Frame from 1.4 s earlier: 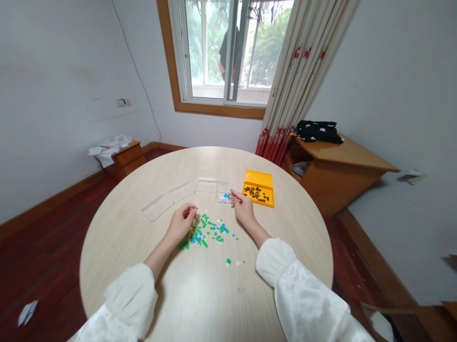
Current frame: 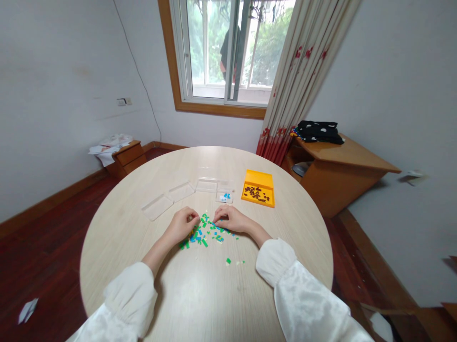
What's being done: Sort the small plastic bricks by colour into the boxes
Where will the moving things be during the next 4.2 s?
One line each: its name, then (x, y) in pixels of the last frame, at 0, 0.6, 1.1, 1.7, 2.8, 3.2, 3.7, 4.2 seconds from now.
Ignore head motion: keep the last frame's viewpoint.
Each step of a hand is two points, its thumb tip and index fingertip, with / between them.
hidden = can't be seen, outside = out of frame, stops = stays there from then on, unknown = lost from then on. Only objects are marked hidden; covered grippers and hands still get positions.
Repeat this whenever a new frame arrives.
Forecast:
small blue brick: (214, 223) (213, 222) (224, 201) hidden hidden hidden hidden hidden
small blue brick: hidden hidden hidden (200, 230) (201, 228) (202, 222) (203, 217) (206, 217)
left hand: (199, 218)/(199, 221) (199, 216)/(198, 222) (201, 217)/(194, 225) (200, 228)/(202, 231) (200, 230)/(202, 227) (201, 225)/(202, 223) (206, 219)/(199, 220) (207, 217)/(203, 220)
right hand: (213, 224)/(212, 226) (214, 223)/(213, 224) (224, 202)/(224, 201) (231, 195)/(229, 192) (230, 195)/(227, 191) (228, 197)/(225, 194) (212, 216)/(205, 211) (209, 218)/(203, 218)

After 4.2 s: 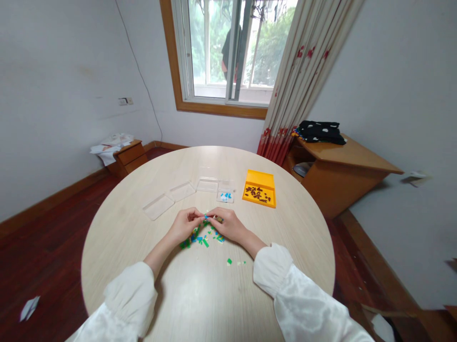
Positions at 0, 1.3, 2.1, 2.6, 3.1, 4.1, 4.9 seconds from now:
small blue brick: (206, 219) (227, 197) hidden hidden hidden hidden hidden
small blue brick: hidden hidden (188, 231) (199, 221) (209, 213) (230, 196) hidden
left hand: (208, 218)/(203, 221) (194, 223)/(193, 225) (188, 232)/(189, 231) (203, 224)/(198, 213) (203, 220)/(202, 214) (201, 225)/(207, 222) (201, 226)/(204, 227)
right hand: (209, 219)/(203, 219) (229, 199)/(225, 193) (229, 201)/(223, 194) (211, 217)/(202, 216) (213, 214)/(208, 215) (233, 200)/(228, 193) (230, 200)/(226, 193)

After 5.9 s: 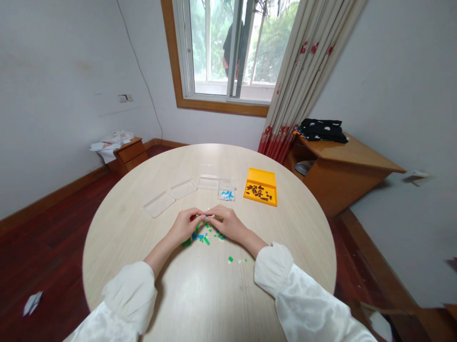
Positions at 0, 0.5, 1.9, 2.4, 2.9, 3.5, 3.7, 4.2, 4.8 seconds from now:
small blue brick: (205, 217) (227, 198) hidden hidden hidden hidden hidden hidden hidden
small blue brick: (223, 218) (223, 218) (224, 219) (227, 204) (228, 201) (235, 194) hidden hidden hidden
left hand: (205, 216)/(206, 220) (203, 215)/(197, 224) (198, 215)/(199, 219) stops
right hand: (207, 220)/(201, 217) (225, 198)/(227, 197) (223, 219)/(224, 221) (227, 203)/(228, 204) (230, 201)/(229, 199) (236, 191)/(239, 193) (236, 191)/(238, 192) (229, 221)/(226, 217) (225, 224)/(224, 224)

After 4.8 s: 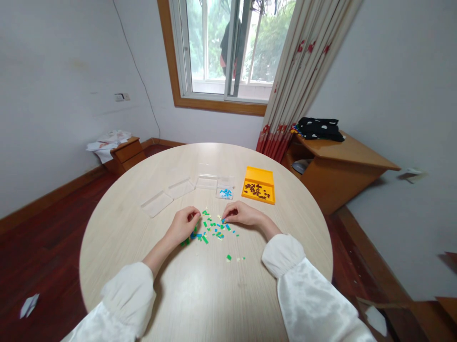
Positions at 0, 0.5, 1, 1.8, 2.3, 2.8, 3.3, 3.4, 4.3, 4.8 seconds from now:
blue rectangular brick: (224, 221) (226, 208) (229, 193) hidden hidden hidden hidden hidden hidden hidden
long blue brick: (228, 227) (228, 227) (228, 227) (228, 227) (225, 223) (230, 196) hidden hidden hidden hidden
blue rectangular brick: hidden hidden hidden (199, 236) (199, 236) (199, 236) (199, 236) (199, 236) (199, 229) (202, 218)
left hand: (199, 214)/(200, 219) (199, 215)/(201, 219) (199, 215)/(201, 219) (200, 217)/(202, 221) (200, 217)/(202, 221) (199, 217)/(200, 219) (198, 225)/(197, 227) (198, 228)/(198, 228) (201, 229)/(201, 231) (205, 216)/(199, 216)
right hand: (224, 222)/(223, 222) (225, 211)/(225, 208) (233, 198)/(230, 192) (231, 226)/(226, 226) (227, 227)/(224, 225) (231, 200)/(230, 196) (234, 194)/(232, 190) (234, 193)/(233, 190) (232, 196)/(230, 192) (205, 221)/(202, 216)

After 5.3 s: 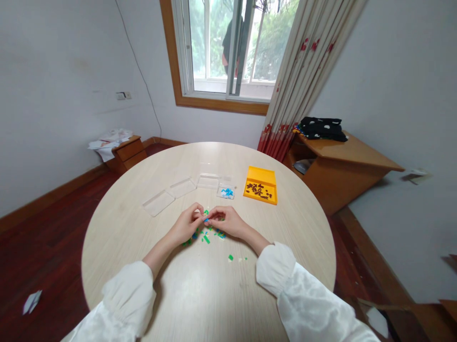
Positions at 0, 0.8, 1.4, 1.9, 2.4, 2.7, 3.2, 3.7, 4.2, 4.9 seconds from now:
blue rectangular brick: (206, 220) (231, 195) hidden hidden hidden hidden hidden hidden hidden hidden
small blue brick: hidden (194, 236) (194, 236) (195, 236) (194, 230) (193, 228) (193, 225) (197, 217) (206, 221) (232, 193)
left hand: (209, 217)/(202, 216) (205, 212)/(198, 220) (196, 220)/(195, 221) (196, 242)/(191, 239) (195, 233)/(192, 234) (195, 233)/(192, 228) (193, 226)/(194, 227) (198, 218)/(197, 223) (207, 220)/(205, 224) (206, 216)/(193, 226)
right hand: (205, 223)/(205, 221) (231, 194)/(233, 192) (230, 196)/(231, 193) (230, 197)/(231, 194) (230, 197)/(230, 195) (230, 197)/(231, 194) (230, 197)/(230, 195) (222, 202)/(221, 201) (208, 221)/(202, 221) (231, 195)/(231, 191)

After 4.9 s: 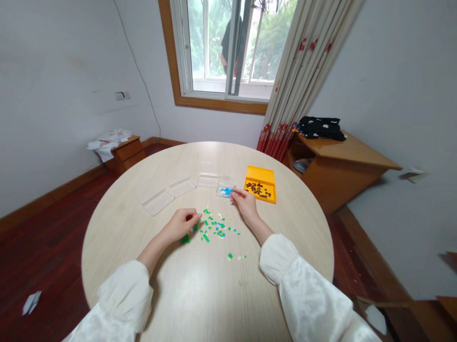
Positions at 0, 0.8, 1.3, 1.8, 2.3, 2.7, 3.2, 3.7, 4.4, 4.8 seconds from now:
small blue brick: hidden (194, 228) (197, 220) (204, 218) (206, 221) (223, 197) hidden hidden hidden hidden
left hand: (205, 215)/(193, 225) (195, 230)/(194, 231) (197, 222)/(196, 224) (206, 220)/(201, 220) (207, 221)/(204, 222) (191, 210)/(191, 212) (189, 222)/(194, 223) (190, 223)/(195, 223) (195, 221)/(196, 221) (198, 217)/(198, 217)
right hand: (230, 194)/(230, 190) (230, 196)/(228, 190) (226, 198)/(224, 195) (206, 223)/(202, 220) (205, 223)/(205, 222) (222, 198)/(224, 197) (229, 194)/(231, 190) (229, 193)/(230, 189) (228, 194)/(229, 189) (217, 203)/(217, 200)

